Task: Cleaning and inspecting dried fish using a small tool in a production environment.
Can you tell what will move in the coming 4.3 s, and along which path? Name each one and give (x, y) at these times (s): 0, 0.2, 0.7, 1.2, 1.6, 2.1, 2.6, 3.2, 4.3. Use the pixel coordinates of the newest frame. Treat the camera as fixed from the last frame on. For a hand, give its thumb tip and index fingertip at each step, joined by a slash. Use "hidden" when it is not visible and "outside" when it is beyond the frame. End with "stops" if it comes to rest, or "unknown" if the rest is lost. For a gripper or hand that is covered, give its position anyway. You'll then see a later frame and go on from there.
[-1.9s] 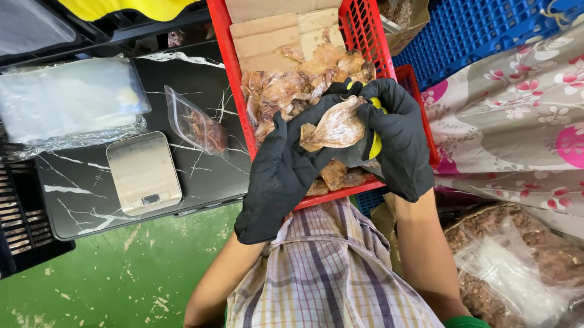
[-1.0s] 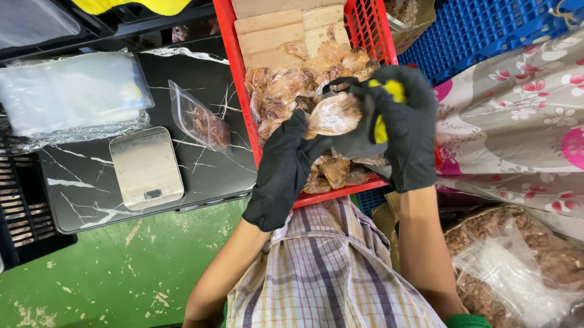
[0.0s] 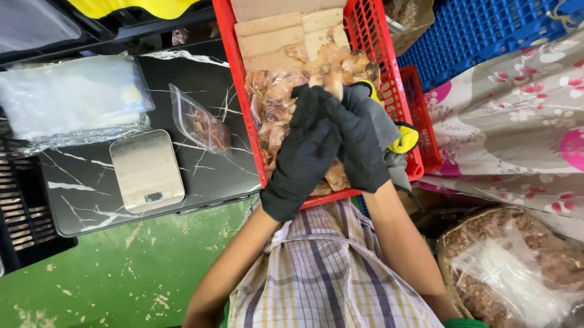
large pale dried fish: (328, 85) (339, 101) (324, 102) (319, 105) (318, 104) (318, 101) (318, 99) (320, 121) (321, 125)
grey and yellow cloth: (383, 128) (355, 131) (371, 126) (385, 134) (376, 124) (379, 124) (370, 125) (364, 131) (349, 125)
left hand: (334, 126)/(330, 107) (293, 113)/(302, 97) (316, 104)/(314, 98) (313, 103)/(313, 85) (299, 111)/(303, 96) (300, 113)/(301, 91) (311, 103)/(319, 75) (325, 129)/(316, 101) (328, 130)/(326, 113)
right hand: (323, 92)/(317, 92) (339, 103)/(337, 94) (328, 110)/(332, 93) (321, 89)/(325, 81) (310, 97)/(316, 89) (309, 96)/(323, 89) (320, 110)/(332, 91) (338, 99)/(334, 96) (340, 91)/(343, 81)

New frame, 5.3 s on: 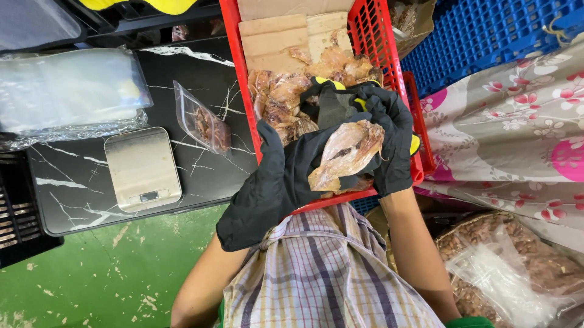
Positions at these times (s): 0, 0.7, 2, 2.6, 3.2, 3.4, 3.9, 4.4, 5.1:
grey and yellow cloth: (341, 108) (351, 110) (359, 127) (398, 109) (394, 134) (380, 136) (376, 131) (379, 126) (365, 130)
small whitish dried fish: hidden hidden hidden hidden (316, 136) (309, 108) (302, 108) (311, 120) (313, 121)
left hand: (314, 158)/(327, 131) (284, 135)/(326, 130) (340, 112)/(350, 81) (409, 42)/(415, 45) (319, 139)/(320, 122) (306, 90)/(305, 108) (306, 115)/(306, 106) (317, 110)/(300, 102) (263, 74)/(292, 64)
right hand: (355, 107)/(363, 95) (351, 108)/(365, 92) (378, 147)/(383, 119) (409, 103)/(407, 85) (434, 92)/(416, 92) (406, 101)/(395, 103) (314, 101)/(320, 98) (325, 105)/(329, 100) (316, 135)/(333, 118)

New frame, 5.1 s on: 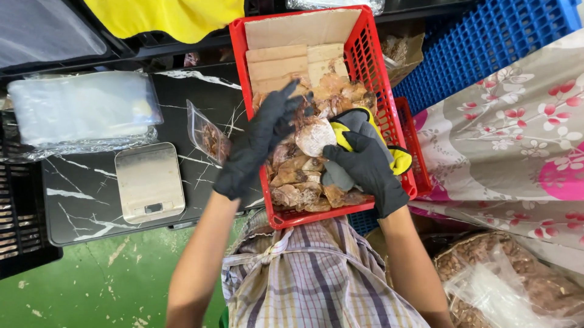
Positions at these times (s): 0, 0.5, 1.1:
small whitish dried fish: (315, 137) (330, 148) (337, 122)
left hand: (272, 94)/(297, 87) (327, 142)/(331, 136) (335, 130)/(339, 114)
right hand: (318, 149)/(334, 135) (350, 126)/(352, 123) (350, 135)/(350, 133)

